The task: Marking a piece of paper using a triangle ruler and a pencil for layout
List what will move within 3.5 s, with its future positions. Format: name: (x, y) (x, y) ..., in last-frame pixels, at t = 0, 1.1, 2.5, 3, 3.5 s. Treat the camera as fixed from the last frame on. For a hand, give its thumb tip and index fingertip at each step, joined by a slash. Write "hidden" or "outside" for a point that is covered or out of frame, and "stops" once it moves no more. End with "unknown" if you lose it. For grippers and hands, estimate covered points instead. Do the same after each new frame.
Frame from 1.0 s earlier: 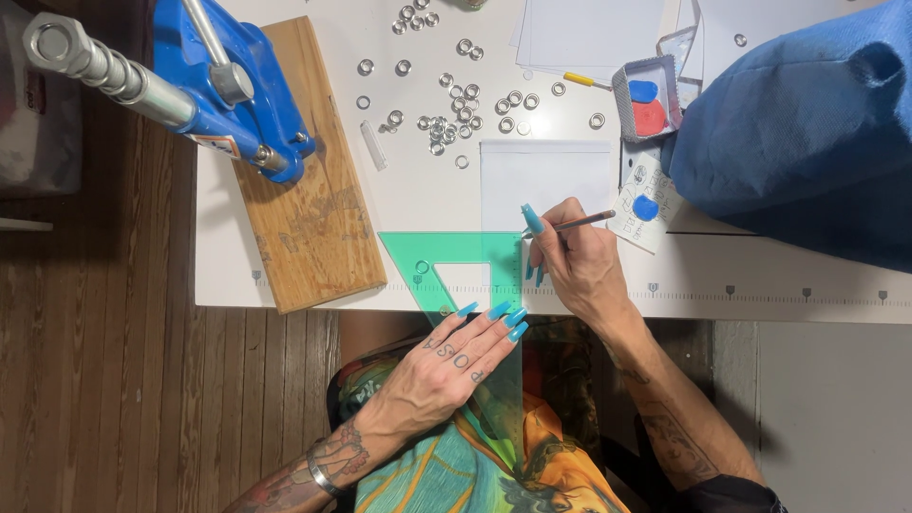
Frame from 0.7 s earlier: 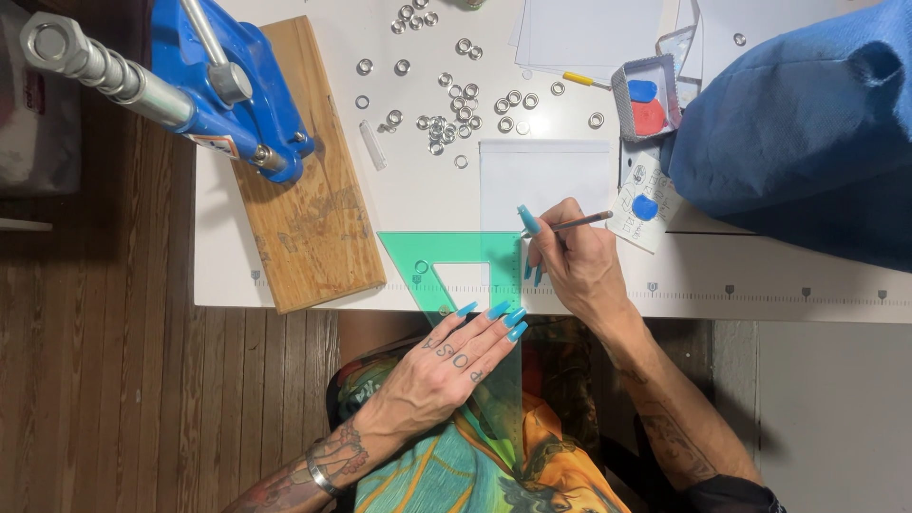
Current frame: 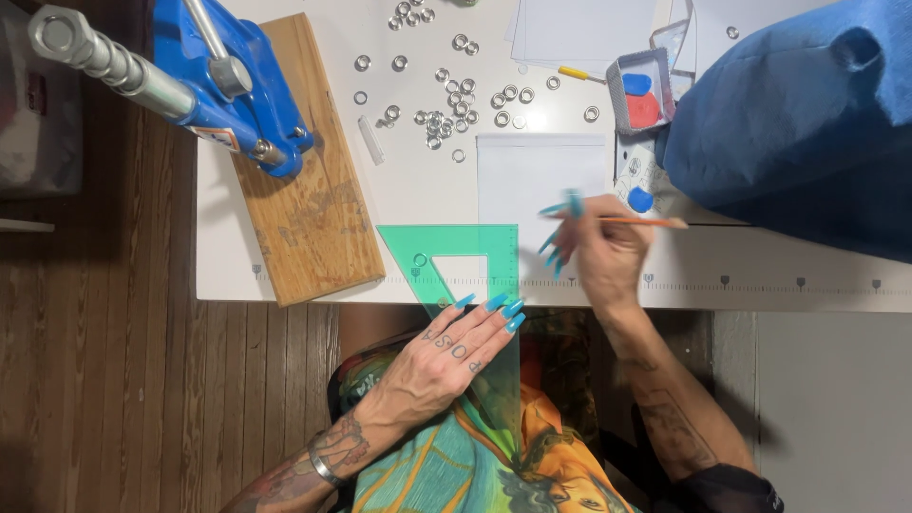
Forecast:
green triangle ruler: (475, 291) outside (585, 257) (565, 240) (565, 240)
pencil: (627, 221) hidden (724, 336) (454, 343) hidden
white sheet of paper: (542, 204) (536, 225) hidden hidden outside
left hand: (477, 352)/(510, 332) (533, 341)/(541, 294) unknown
right hand: (572, 206)/(563, 217) (846, 417)/(882, 434) (695, 293)/(710, 274) (415, 354)/(386, 279) (459, 218)/(465, 146)

